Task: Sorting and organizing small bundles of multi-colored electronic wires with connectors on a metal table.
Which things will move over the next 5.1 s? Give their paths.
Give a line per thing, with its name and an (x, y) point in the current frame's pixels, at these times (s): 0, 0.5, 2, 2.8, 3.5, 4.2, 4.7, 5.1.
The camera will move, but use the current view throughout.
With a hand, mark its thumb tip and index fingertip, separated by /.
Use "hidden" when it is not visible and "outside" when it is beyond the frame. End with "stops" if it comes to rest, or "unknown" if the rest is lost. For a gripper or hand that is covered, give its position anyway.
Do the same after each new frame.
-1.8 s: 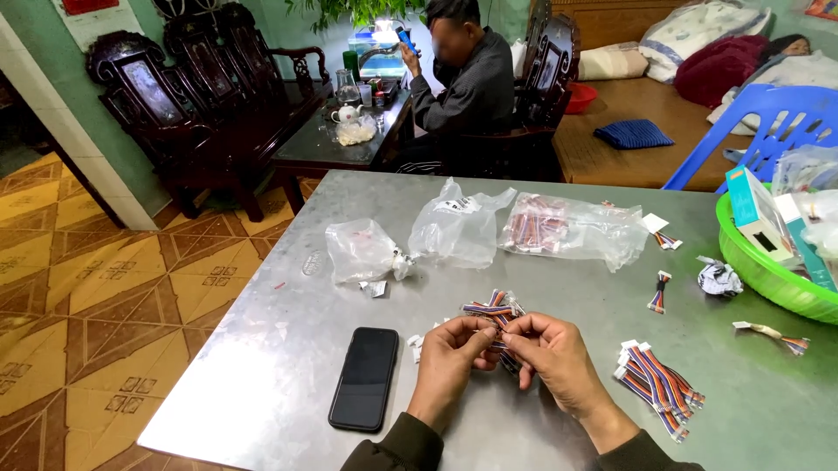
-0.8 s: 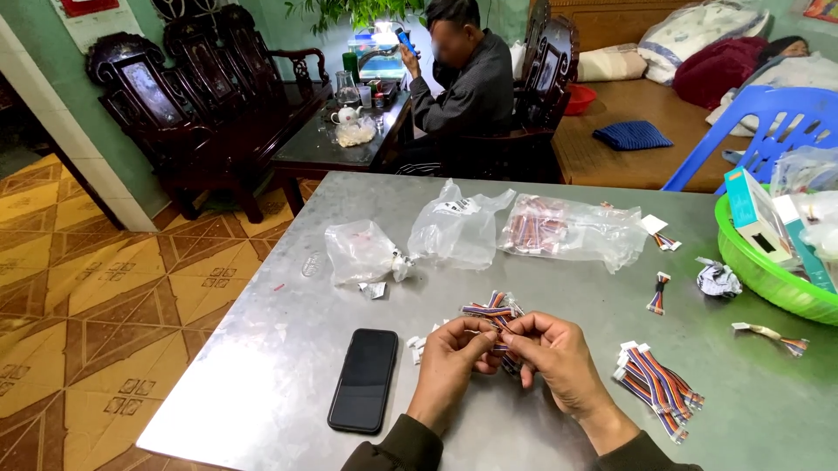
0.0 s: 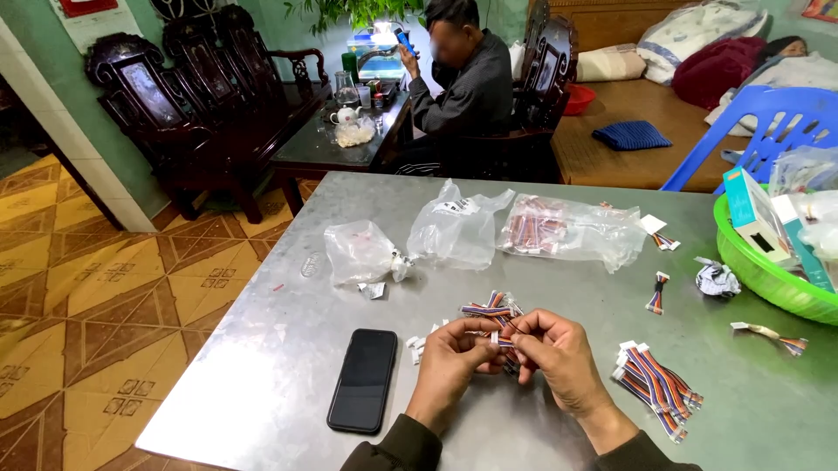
right hand: (512, 337)/(510, 343) (512, 339)/(512, 345) (504, 338)/(509, 346) (505, 336)/(509, 346) (504, 335)/(509, 346) (504, 335)/(508, 347) (502, 341)/(504, 347) (497, 347)/(498, 353)

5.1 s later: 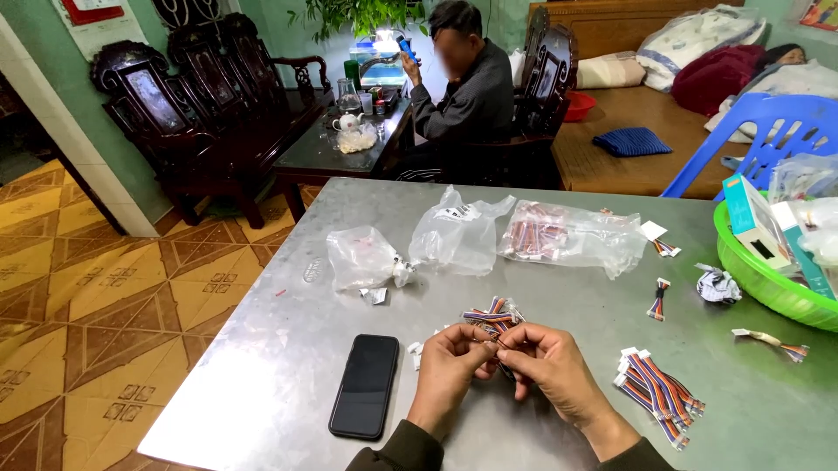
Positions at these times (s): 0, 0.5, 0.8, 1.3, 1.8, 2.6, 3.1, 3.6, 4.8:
right hand: (498, 353)/(499, 358) (503, 339)/(498, 347) (501, 345)/(498, 346) (501, 344)/(500, 352) (503, 345)/(503, 355) (515, 344)/(517, 352) (516, 345)/(520, 355) (517, 345)/(516, 354) (509, 343)/(512, 353)

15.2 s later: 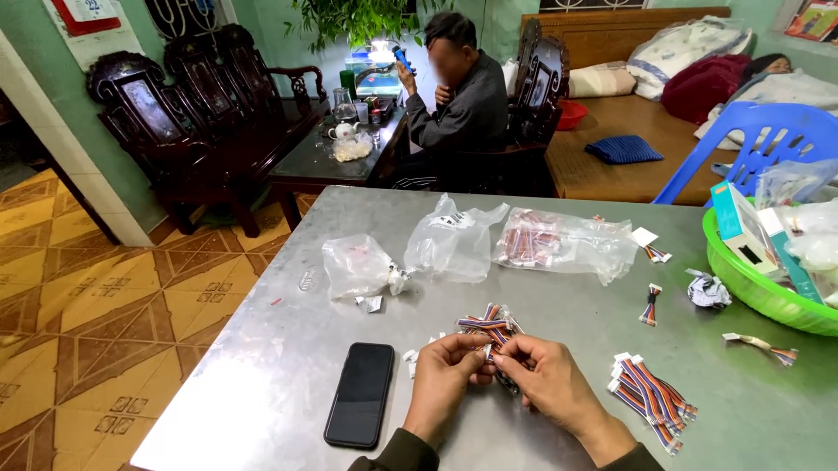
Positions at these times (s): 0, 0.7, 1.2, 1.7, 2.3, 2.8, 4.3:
multi-colored wire bundle with white connector: (495, 356) (496, 357) (498, 358) (552, 349) (661, 386) hidden hidden
left hand: (483, 352)/(490, 343) (488, 345)/(490, 352) (490, 344)/(495, 353) (459, 327)/(468, 328) (458, 328)/(468, 330) (463, 331)/(470, 333) (493, 354)/(497, 359)
right hand: (499, 358)/(503, 373) (496, 356)/(504, 372) (497, 356)/(506, 373) (550, 349)/(559, 367) (653, 358)/(667, 367) (538, 349)/(544, 339) (511, 315)/(508, 341)

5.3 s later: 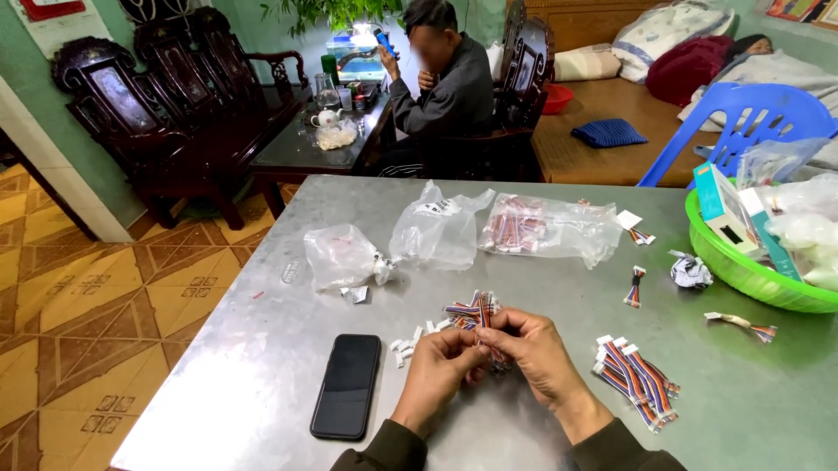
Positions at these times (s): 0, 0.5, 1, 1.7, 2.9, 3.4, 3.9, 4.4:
multi-colored wire bundle with white connector: (483, 322) (486, 325) (484, 332) (485, 336) (486, 342) (487, 347) (488, 344) (500, 338)
left hand: (488, 348)/(487, 354) (491, 352)/(485, 366) (492, 355)/(489, 370) (491, 349)/(480, 364) (496, 356)/(487, 363) (499, 359)/(484, 373) (498, 356)/(487, 367) (500, 364)/(501, 372)
right hand: (478, 331)/(493, 343) (479, 335)/(490, 348) (479, 333)/(487, 346) (478, 328)/(488, 342) (482, 324)/(490, 338) (477, 332)/(489, 343) (479, 328)/(490, 340) (494, 316)/(506, 331)

